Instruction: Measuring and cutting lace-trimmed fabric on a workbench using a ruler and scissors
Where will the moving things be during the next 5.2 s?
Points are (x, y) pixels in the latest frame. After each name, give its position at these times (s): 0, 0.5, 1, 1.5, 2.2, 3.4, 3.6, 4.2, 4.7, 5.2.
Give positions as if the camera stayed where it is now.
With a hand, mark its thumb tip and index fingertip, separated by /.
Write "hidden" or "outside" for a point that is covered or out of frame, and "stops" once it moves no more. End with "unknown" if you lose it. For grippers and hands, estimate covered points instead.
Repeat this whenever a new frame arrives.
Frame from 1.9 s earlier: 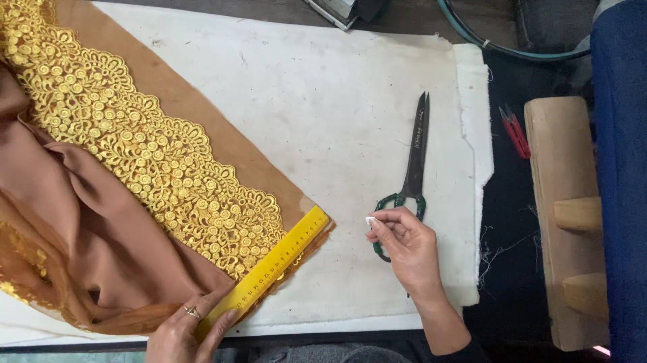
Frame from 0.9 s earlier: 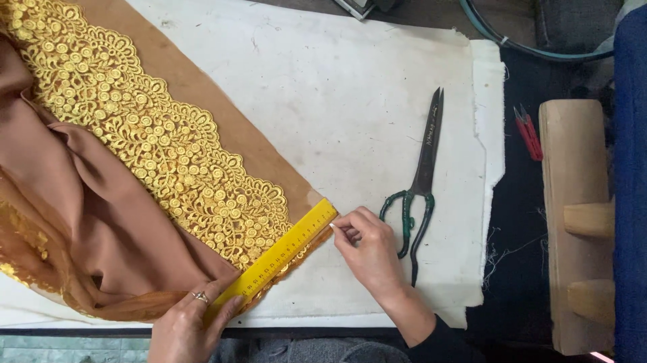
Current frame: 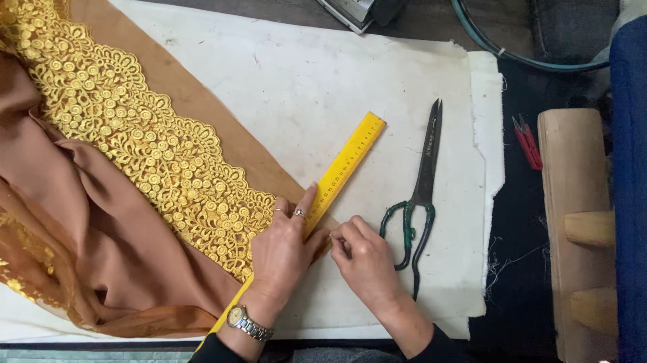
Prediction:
yellow ruler: (287, 238) (278, 232) (194, 265) (221, 325) (226, 323) (281, 243) (281, 244) (48, 170) (130, 134) (181, 123)
small white tailor's chalk: (332, 236) (371, 239) (374, 232) (363, 231) (338, 237) hidden hidden (204, 327) (221, 263) (366, 247)
left hand: (327, 231)/(313, 185) (320, 217)/(299, 174) (208, 270)/(204, 229) (236, 317)/(233, 286) (240, 316)/(238, 285) (320, 237)/(311, 186) (323, 232)/(311, 189) outside (158, 162)/(166, 168) (193, 133)/(185, 134)
right hand: (337, 241)/(338, 245) (372, 247)/(372, 243) (375, 235)/(370, 230) (362, 233)/(362, 228) (338, 238)/(338, 235) (330, 244)/(329, 243) (346, 260)/(348, 263) (202, 328)/(204, 328) (219, 266)/(227, 264) (363, 250)/(366, 247)

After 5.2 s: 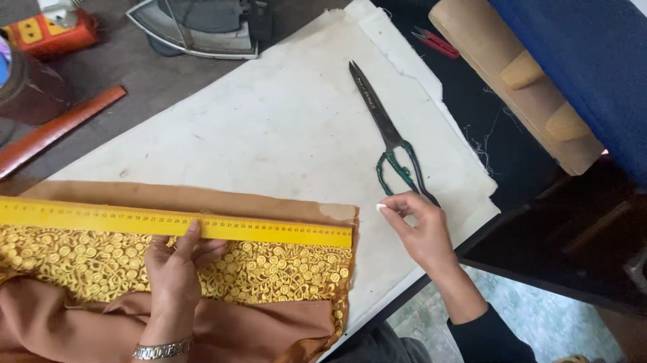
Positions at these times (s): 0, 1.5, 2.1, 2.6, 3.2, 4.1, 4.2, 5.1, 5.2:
yellow ruler: (184, 225) (201, 208) (201, 206) (203, 205) (202, 203) (208, 225) (211, 227) (219, 209) (220, 206)
small white tailor's chalk: (381, 207) (353, 218) (348, 217) (340, 217) (305, 211) (300, 232) (293, 245) (276, 202) (269, 202)
left hand: (198, 225)/(193, 230) (213, 207)/(206, 224) (211, 206)/(201, 210) (211, 205)/(201, 209) (213, 203)/(202, 208) (221, 225)/(207, 227) (225, 228)/(210, 229) (198, 209)/(192, 207) (197, 207)/(190, 207)
right hand: (381, 210)/(381, 206) (359, 216)/(360, 217) (356, 218)/(356, 220) (349, 217)/(347, 217) (310, 212)/(308, 212) (305, 236)/(305, 233) (296, 247)/(296, 246) (283, 209)/(279, 205) (276, 209)/(273, 206)

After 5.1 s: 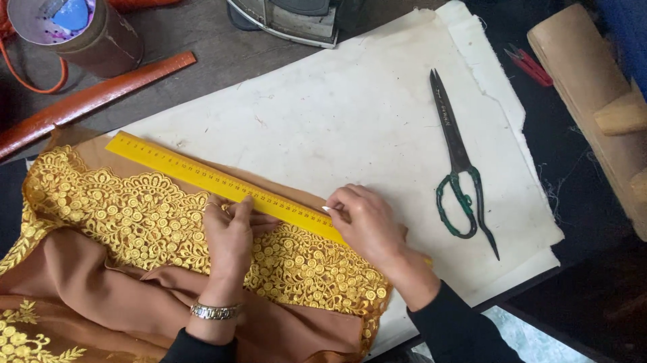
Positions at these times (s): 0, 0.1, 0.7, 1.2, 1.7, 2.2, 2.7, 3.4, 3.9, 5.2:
small white tailor's chalk: (327, 209) (319, 207) (316, 207) (324, 205) (322, 209) (282, 193) (319, 191) (289, 195) (280, 191) (252, 181)
right hand: (332, 217)/(330, 212) (325, 215)/(323, 212) (322, 210)/(321, 210) (331, 214)/(328, 213) (328, 215)/(329, 216) (287, 196)/(287, 198) (321, 195)/(322, 192) (296, 202)/(292, 197) (286, 197)/(282, 193) (260, 182)/(254, 180)

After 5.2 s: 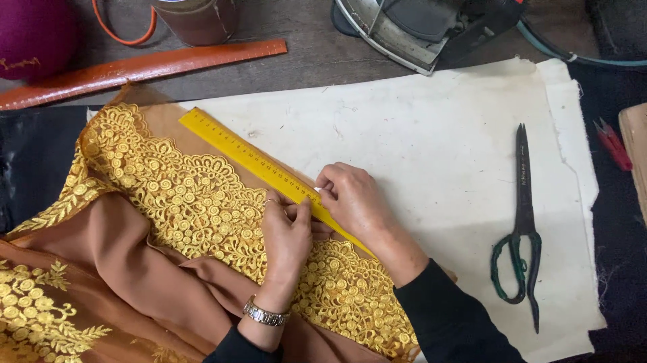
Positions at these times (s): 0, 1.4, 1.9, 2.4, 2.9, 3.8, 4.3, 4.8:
yellow ruler: (317, 207) (281, 209) (359, 146) (337, 130) (349, 131) stops
small white tailor's chalk: (318, 190) (393, 287) (418, 186) (400, 165) stops
large green-handled scissors: (525, 224) (525, 224) (525, 224) (525, 224) (525, 224) (553, 232) (545, 234) (573, 246)
left hand: (311, 201)/(303, 198) (271, 214)/(255, 219) (200, 347)/(200, 343) outside (309, 359)/(312, 340) (327, 357)/(329, 338) (359, 313)/(357, 289) (341, 311)/(336, 289)
right hand: (327, 192)/(322, 190) (398, 292)/(401, 291) (421, 191)/(425, 189) (465, 205)/(459, 195) (541, 282)/(547, 262) (552, 280)/(563, 233) (533, 264)/(558, 237) (554, 266)/(560, 257)

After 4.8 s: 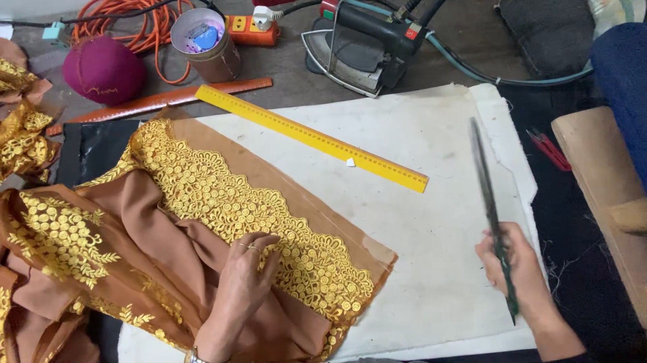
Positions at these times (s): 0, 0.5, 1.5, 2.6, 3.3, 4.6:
large green-handled scissors: (494, 224) (458, 287) (502, 337) (485, 323) (488, 320) (484, 331)
left hand: (278, 253)/(279, 239) (280, 263)/(280, 248) (357, 275)/(361, 264) (352, 250)/(357, 236) (379, 277)/(373, 255) (371, 275)/(376, 251)
right hand: (480, 242)/(485, 235) (448, 300)/(456, 308) (503, 349)/(497, 361) (480, 333)/(486, 352) (486, 330)/(489, 348) (481, 343)/(494, 361)

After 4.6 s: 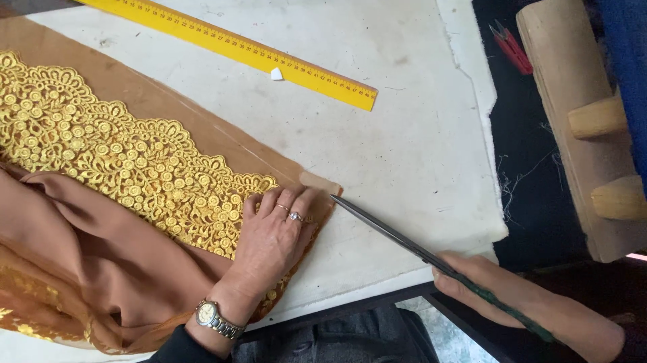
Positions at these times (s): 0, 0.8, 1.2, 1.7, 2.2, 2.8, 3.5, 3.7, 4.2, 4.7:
large green-handled scissors: (437, 263) (433, 262) (430, 260) (430, 260) (430, 263) (440, 269) (438, 276) (437, 264) (426, 265) (414, 260)
left hand: (308, 218)/(312, 188) (270, 202)/(288, 178) (276, 233)/(283, 213) (270, 222)/(275, 193) (304, 238)/(311, 210) (303, 240)/(310, 209) (300, 240)/(307, 208) (300, 241)/(308, 208) (300, 241)/(306, 205) (301, 240)/(295, 204)
right hand: (434, 277)/(446, 291) (422, 273)/(400, 275) (423, 267)/(424, 282) (416, 265)/(406, 275) (420, 276)/(415, 291) (442, 279)/(438, 298) (440, 279)/(431, 305) (445, 273)/(435, 292) (425, 280)/(418, 287) (405, 273)/(410, 279)

